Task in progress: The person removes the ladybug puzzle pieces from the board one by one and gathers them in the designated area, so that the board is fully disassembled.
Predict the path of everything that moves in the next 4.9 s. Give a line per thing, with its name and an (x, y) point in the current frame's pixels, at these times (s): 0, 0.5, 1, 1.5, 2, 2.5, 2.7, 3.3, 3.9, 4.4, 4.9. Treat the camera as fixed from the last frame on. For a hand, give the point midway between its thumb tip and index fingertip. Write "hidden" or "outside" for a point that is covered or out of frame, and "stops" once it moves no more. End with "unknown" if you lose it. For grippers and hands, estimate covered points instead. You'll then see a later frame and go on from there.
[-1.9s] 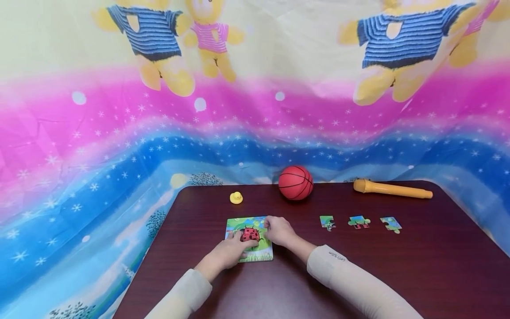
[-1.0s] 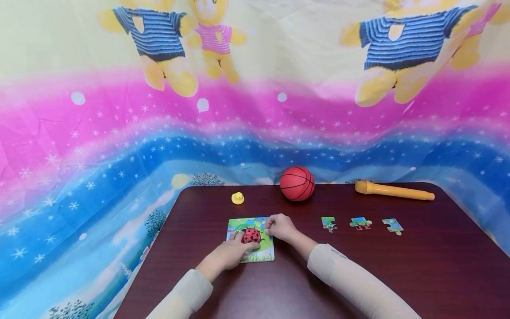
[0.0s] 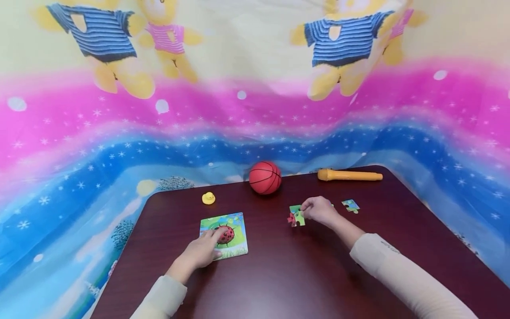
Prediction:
red and light green puzzle piece: (297, 219) (345, 224) (355, 225) stops
left hand: (227, 244) (226, 243) (218, 246) stops
right hand: (303, 213) (350, 217) (365, 220) (367, 221) (324, 205) (263, 217) (246, 224) (223, 235) (224, 232) (224, 227) (223, 224)

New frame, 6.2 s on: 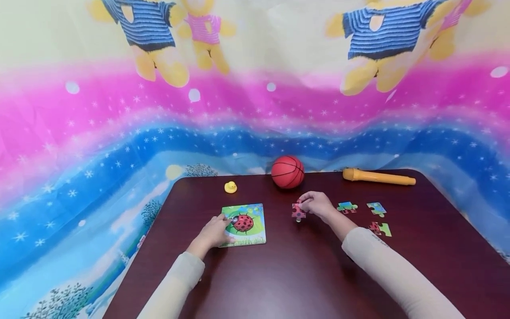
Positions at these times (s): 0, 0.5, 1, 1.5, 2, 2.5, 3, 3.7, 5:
red black-spotted puzzle piece: (299, 212) (328, 219) (341, 225) (353, 228) stops
right hand: (302, 204) (332, 209) (345, 216) (357, 222) (358, 224) (345, 215) (306, 207) (254, 213) (238, 225)

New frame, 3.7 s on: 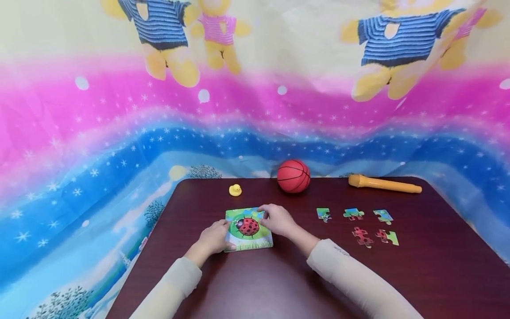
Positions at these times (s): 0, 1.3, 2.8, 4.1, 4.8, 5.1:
green puzzle piece with ladybug head: (236, 227) (236, 227) (237, 225) (251, 214) (291, 227) (302, 231)
right hand: (261, 217) (244, 229) (241, 225) (260, 213) (296, 223) (308, 225)

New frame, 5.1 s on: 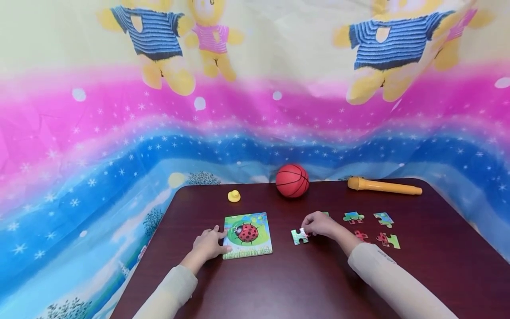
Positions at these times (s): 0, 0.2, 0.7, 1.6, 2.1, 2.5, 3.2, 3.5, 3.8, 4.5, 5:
green puzzle piece with ladybug head: (300, 236) (310, 237) (326, 240) stops
green and white corner puzzle piece: (264, 246) (264, 246) (264, 246) (264, 246) (264, 246) (264, 246) (264, 246) (263, 248) (261, 244) (281, 235) (310, 237)
left hand: (232, 241) (231, 241) (231, 243) (232, 243) (233, 242) (239, 243) (250, 246) stops
right hand: (307, 230) (316, 231) (333, 235) (324, 232) (278, 236) (264, 247) (268, 249) (268, 248) (269, 247) (287, 233) (318, 235)

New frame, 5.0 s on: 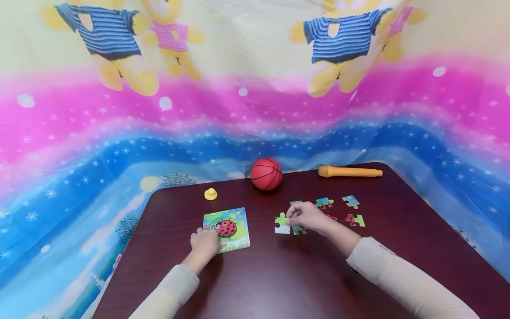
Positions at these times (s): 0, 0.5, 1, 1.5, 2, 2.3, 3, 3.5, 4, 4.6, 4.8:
green and white corner puzzle piece: (282, 224) (311, 227) (340, 234) (358, 240) (362, 241) (362, 242) (357, 241) stops
left hand: (225, 239) (224, 240) (224, 241) (224, 242) (224, 242) (224, 242) (224, 241) (216, 237) (213, 237) (207, 234) (205, 234)
right hand: (289, 221) (319, 223) (347, 231) (363, 236) (368, 237) (371, 237) (365, 232) (317, 222) (289, 220) (258, 221) (245, 225)

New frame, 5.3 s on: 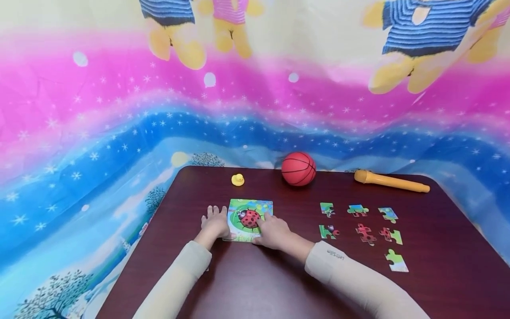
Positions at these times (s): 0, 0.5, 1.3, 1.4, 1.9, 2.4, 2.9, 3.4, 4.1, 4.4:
green and white edge puzzle piece: (248, 237) (248, 237) (247, 236) (248, 236) (248, 234) (256, 227) (294, 228) (331, 236) (355, 254) (364, 255)
right hand: (258, 235) (261, 241) (264, 238) (264, 237) (258, 233) (266, 225) (305, 226) (346, 234) (368, 252) (385, 258)

